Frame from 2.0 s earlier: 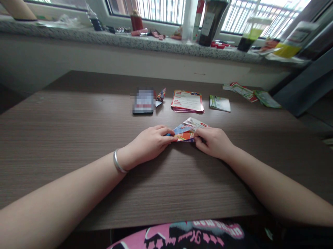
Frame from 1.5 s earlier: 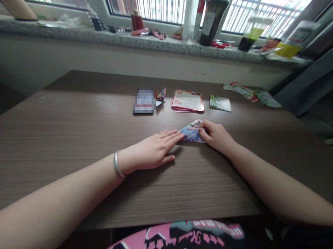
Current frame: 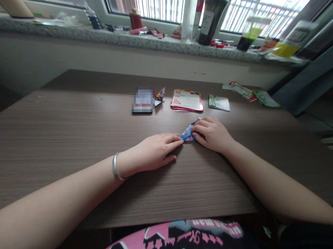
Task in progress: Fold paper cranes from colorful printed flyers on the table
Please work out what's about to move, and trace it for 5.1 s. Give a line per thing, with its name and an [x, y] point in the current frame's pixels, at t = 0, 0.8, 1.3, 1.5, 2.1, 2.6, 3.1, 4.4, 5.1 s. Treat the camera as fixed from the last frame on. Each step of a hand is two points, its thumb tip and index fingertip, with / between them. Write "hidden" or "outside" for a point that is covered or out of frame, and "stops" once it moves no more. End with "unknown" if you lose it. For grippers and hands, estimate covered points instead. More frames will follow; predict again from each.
blue and orange printed flyer: [190, 132] [190, 131] [189, 130] [190, 130] [189, 130] [189, 131] [189, 129] [187, 124] [186, 124]
left hand: [175, 157]/[184, 143] [174, 155]/[182, 144] [175, 153]/[180, 144] [176, 153]/[179, 145] [174, 150]/[178, 145] [168, 148]/[174, 148] [173, 149]/[182, 144] [173, 149]/[179, 143] [172, 150]/[178, 146]
right hand: [193, 135]/[192, 133] [186, 137]/[190, 138] [185, 136]/[190, 137] [185, 136]/[189, 137] [185, 136]/[189, 137] [186, 138]/[190, 138] [185, 137]/[185, 136] [189, 143]/[180, 142] [198, 136]/[191, 137]

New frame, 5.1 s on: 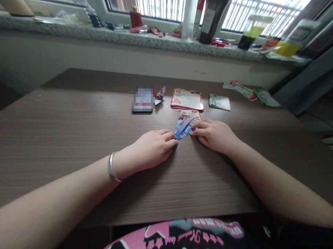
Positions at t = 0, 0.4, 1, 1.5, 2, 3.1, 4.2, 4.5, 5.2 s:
blue and orange printed flyer: [187, 123] [187, 124] [187, 125] [187, 126] [188, 126] [180, 139] [179, 139] [180, 139] [179, 137]
left hand: [172, 149]/[178, 146] [171, 149]/[176, 147] [170, 148]/[175, 147] [169, 150]/[173, 150] [169, 147]/[173, 149] [176, 160]/[178, 133] [171, 143]/[174, 127] [170, 134]/[171, 116] [166, 135]/[167, 129]
right hand: [198, 135]/[191, 136] [203, 132]/[196, 133] [208, 127]/[204, 130] [209, 127]/[205, 130] [207, 128]/[206, 129] [189, 139]/[184, 124] [192, 143]/[182, 135] [192, 144]/[186, 126] [194, 142]/[188, 126]

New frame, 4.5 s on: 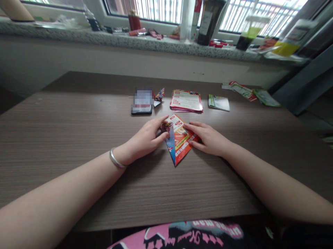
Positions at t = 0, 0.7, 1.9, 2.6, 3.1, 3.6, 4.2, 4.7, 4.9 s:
blue and orange printed flyer: [178, 138] [177, 136] [177, 136] [176, 134] [176, 129] [177, 127] stops
left hand: [168, 133]/[169, 116] [165, 135]/[165, 129] [171, 150]/[174, 141] [163, 141]/[161, 139] [155, 136]/[150, 140] [158, 133]/[152, 136] [162, 130]/[152, 132] [155, 129]/[150, 131] [154, 128]/[152, 129]
right hand: [189, 143]/[184, 125] [192, 141]/[185, 126] [190, 147]/[185, 131] [193, 141]/[191, 140] [194, 138]/[194, 139] [196, 134]/[197, 136] [192, 134]/[195, 131] [196, 135]/[196, 132] [196, 135]/[195, 129]

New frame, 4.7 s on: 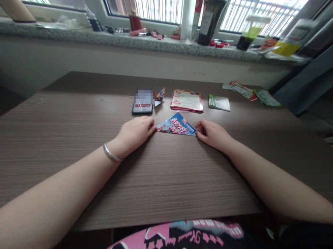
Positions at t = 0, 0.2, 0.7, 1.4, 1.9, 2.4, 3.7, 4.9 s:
left hand: [155, 127]/[151, 129] [155, 126]/[153, 127] [163, 129]/[164, 130] [170, 148]/[179, 135] [172, 152]/[177, 135] [173, 145]/[177, 138] [167, 134]/[161, 137] [164, 131]/[159, 133]
right hand: [197, 134]/[197, 130] [196, 134]/[196, 128] [196, 134]/[194, 134] [191, 141]/[187, 140] [189, 138]/[189, 140] [188, 137]/[188, 140] [188, 137]/[183, 136] [186, 138]/[181, 138]

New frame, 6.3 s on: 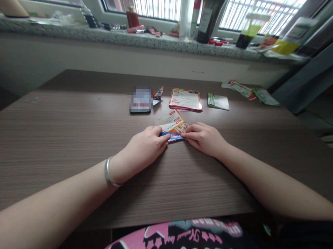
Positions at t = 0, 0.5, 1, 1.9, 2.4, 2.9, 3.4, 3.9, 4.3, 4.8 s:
left hand: [168, 142]/[169, 139] [168, 143]/[167, 140] [168, 143]/[172, 136] [174, 151]/[178, 137] [173, 153]/[178, 138] stops
right hand: [186, 139]/[181, 138] [186, 139]/[182, 138] [185, 138]/[181, 137] [189, 140]/[186, 139] [186, 144]/[182, 142] [186, 144]/[181, 143] [193, 140]/[190, 142] [201, 139]/[199, 141] [206, 138]/[203, 141] [193, 141]/[187, 140]

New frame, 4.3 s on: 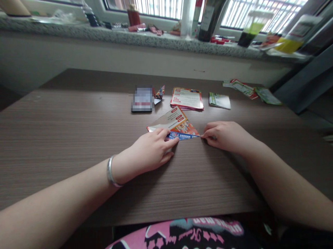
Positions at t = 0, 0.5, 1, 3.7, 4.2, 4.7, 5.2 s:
blue and orange printed flyer: [175, 124] [175, 124] [177, 123] [179, 126] [184, 132] [182, 143] [179, 141]
left hand: [173, 152]/[178, 140] [173, 151]/[178, 140] [174, 152]/[182, 139] [162, 142]/[160, 143] [170, 146]/[166, 137] [172, 144]/[168, 136] [172, 148]/[166, 130]
right hand: [207, 138]/[205, 141] [195, 140]/[188, 139] [189, 144]/[185, 141] [208, 139]/[205, 142] [205, 133]/[196, 133] [200, 139]/[192, 135] [194, 153]/[185, 141]

